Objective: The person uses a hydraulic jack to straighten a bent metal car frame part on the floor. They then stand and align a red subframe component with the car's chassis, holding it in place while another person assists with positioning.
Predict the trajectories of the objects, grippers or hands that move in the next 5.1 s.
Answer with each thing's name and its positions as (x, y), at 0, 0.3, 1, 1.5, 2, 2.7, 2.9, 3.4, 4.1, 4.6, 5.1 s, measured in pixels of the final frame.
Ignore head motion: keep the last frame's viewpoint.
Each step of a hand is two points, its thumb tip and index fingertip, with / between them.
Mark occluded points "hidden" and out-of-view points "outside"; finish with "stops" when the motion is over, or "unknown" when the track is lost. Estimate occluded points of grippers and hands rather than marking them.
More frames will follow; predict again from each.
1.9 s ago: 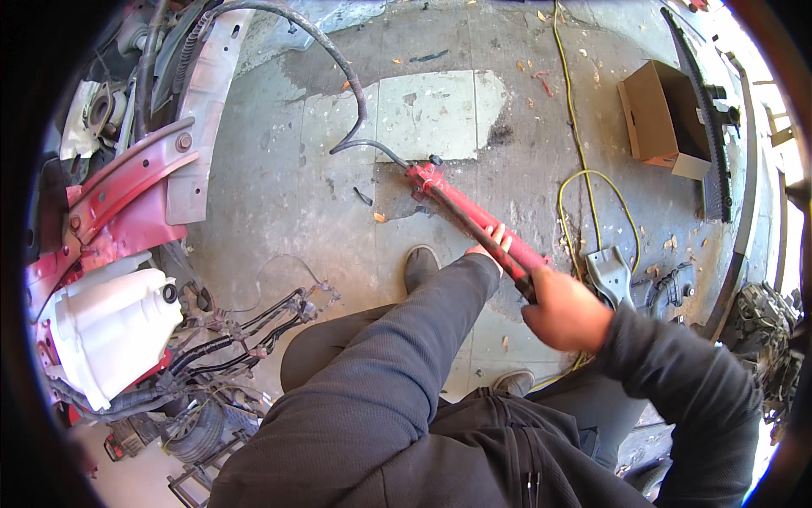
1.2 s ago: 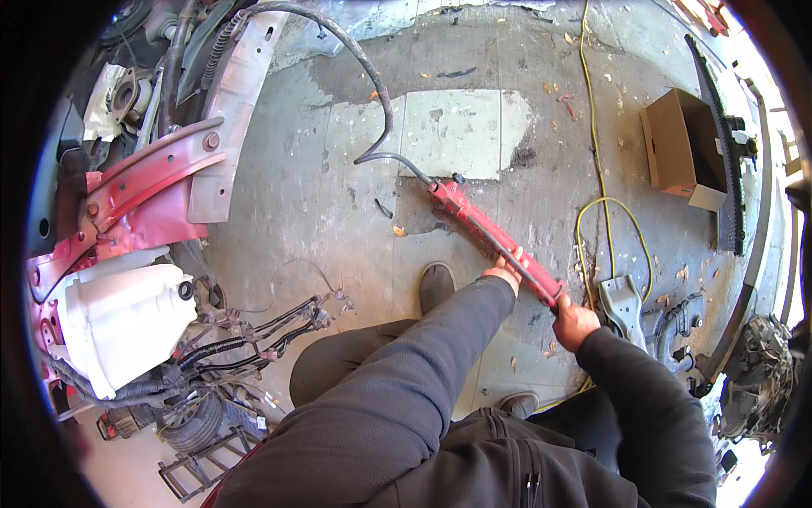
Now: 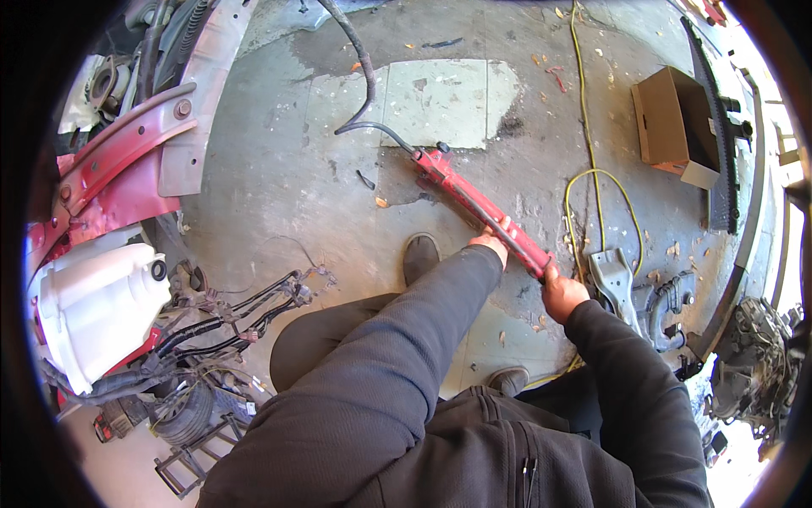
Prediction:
left hand: (500, 248)/(509, 230) (510, 243)/(512, 224) (500, 249)/(506, 227) (496, 250)/(508, 232) (493, 257)/(508, 233) (504, 241)/(509, 225) (502, 245)/(510, 231) (498, 254)/(506, 234) (440, 152)/(432, 146) (438, 155)/(427, 147) (435, 157)/(432, 149)
right hand: (545, 291)/(550, 275) (540, 308)/(545, 287) (558, 312)/(558, 288) (552, 285)/(552, 265) (553, 284)/(553, 264) (554, 285)/(552, 271) (554, 286)/(552, 271) (551, 287)/(551, 270) (542, 288)/(543, 279) stops

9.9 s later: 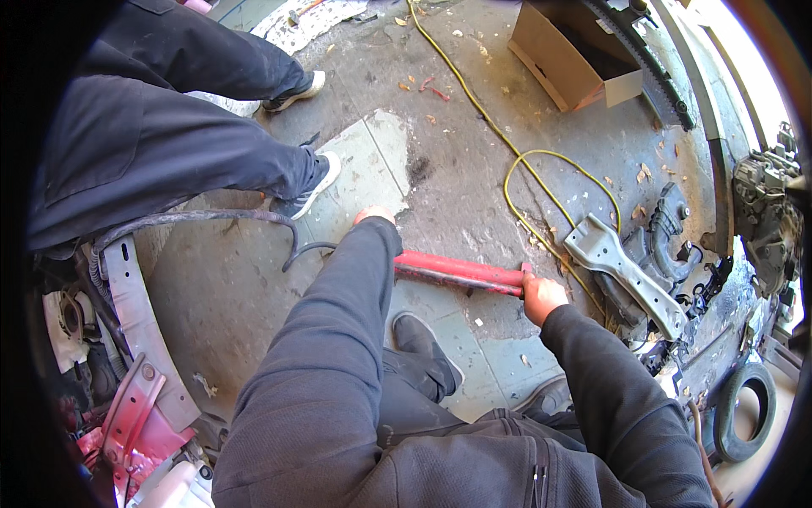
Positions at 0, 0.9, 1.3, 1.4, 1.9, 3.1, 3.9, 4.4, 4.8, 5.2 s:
red hydraulic hand pump with lever: (453, 272) (451, 270) (469, 281) (471, 291) (404, 284) (405, 331) (418, 267) (415, 268) stops
left hand: (385, 227)/(383, 224) (390, 220)/(386, 216) (502, 188)/(486, 166) (517, 201)/(499, 173) (518, 318)/(511, 281) (542, 352)/(541, 320) (542, 349)/(537, 322) (540, 363)/(534, 333) stops
right hand: (529, 289)/(530, 287) (529, 291)/(529, 285) (532, 330)/(530, 306) (530, 345)/(522, 315) (542, 327)/(540, 307) (554, 345)/(532, 332) (535, 345)/(537, 328) (540, 335)/(543, 320) stops

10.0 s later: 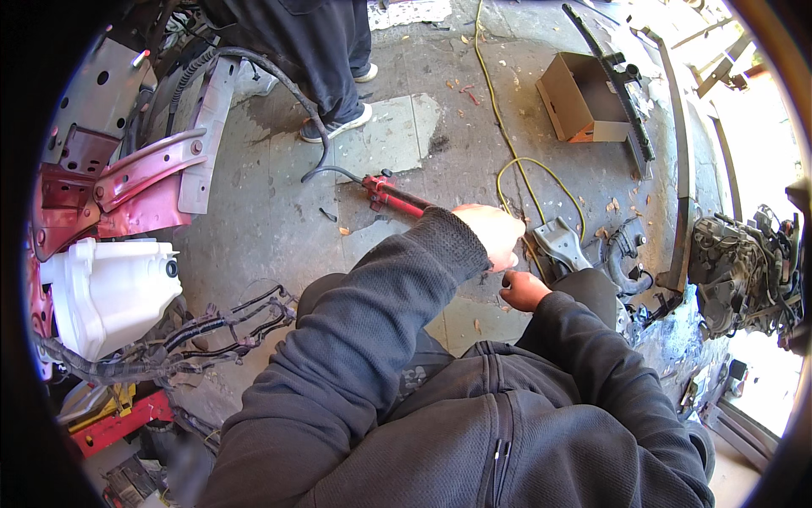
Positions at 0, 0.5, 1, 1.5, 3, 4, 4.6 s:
red hydraulic hand pump with lever: (412, 204) (412, 205) (411, 205) (448, 224) (436, 216) stops
left hand: (508, 259)/(501, 242) (507, 260)/(500, 242) (505, 260)/(499, 242) (482, 210)/(485, 187) (384, 159)/(377, 165) (393, 157)/(382, 165) (394, 162)/(380, 170)
right hand: (503, 292)/(506, 285) (502, 292)/(505, 286) (501, 292)/(504, 286) (509, 232)/(492, 235) (499, 258)/(492, 246) stops

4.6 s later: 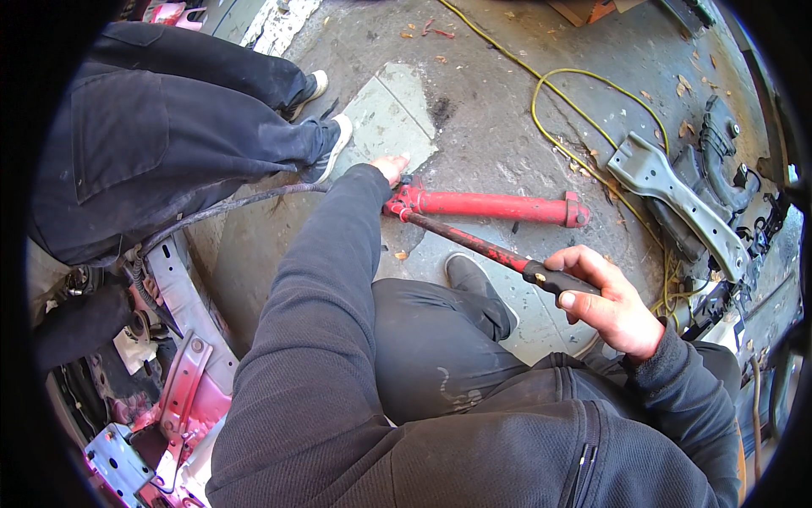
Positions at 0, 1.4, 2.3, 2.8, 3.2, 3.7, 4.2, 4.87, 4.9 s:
left hand: (409, 154)/(403, 165) (413, 156)/(404, 163) (413, 156)/(403, 162) (409, 173)/(406, 168) (405, 174)/(402, 170) (406, 177)/(401, 170) (414, 187)/(411, 177) stops

